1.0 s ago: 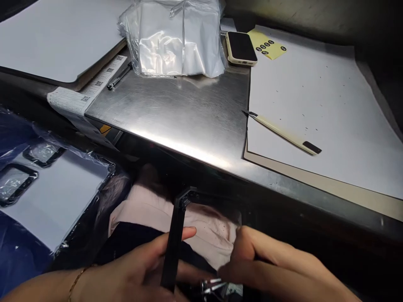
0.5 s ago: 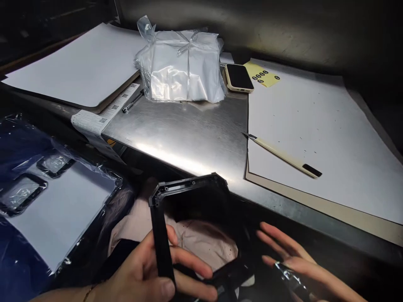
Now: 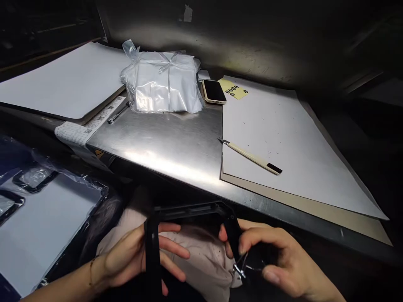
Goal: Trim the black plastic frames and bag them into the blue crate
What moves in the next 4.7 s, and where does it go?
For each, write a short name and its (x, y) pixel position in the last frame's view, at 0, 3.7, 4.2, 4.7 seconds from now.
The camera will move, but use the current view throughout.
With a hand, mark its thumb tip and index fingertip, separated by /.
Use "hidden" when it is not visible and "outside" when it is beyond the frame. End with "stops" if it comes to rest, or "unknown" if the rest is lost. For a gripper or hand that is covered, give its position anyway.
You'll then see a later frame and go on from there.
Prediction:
black plastic frame: (192, 256) hidden hidden (181, 244)
metal nail clipper: (242, 268) (200, 235) (210, 248) (224, 265)
right hand: (255, 273)/(237, 256) (213, 254)/(205, 231) unknown

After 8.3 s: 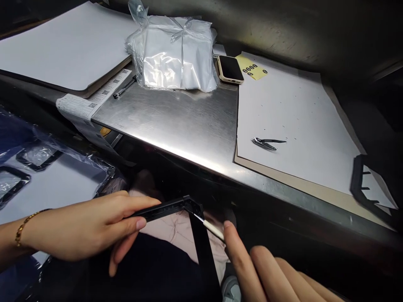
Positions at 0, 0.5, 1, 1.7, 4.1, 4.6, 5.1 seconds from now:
black plastic frame: (167, 247) (172, 245) (169, 242) (164, 227) hidden hidden (165, 237)
left hand: (153, 220)/(167, 202) (154, 215)/(164, 199) (152, 210)/(165, 196) (152, 202)/(164, 193) unknown

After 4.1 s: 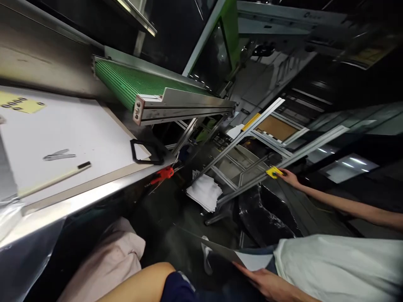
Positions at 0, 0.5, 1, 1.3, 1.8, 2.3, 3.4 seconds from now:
clear plastic bag: hidden hidden (51, 274) (42, 274) (35, 298) outside outside

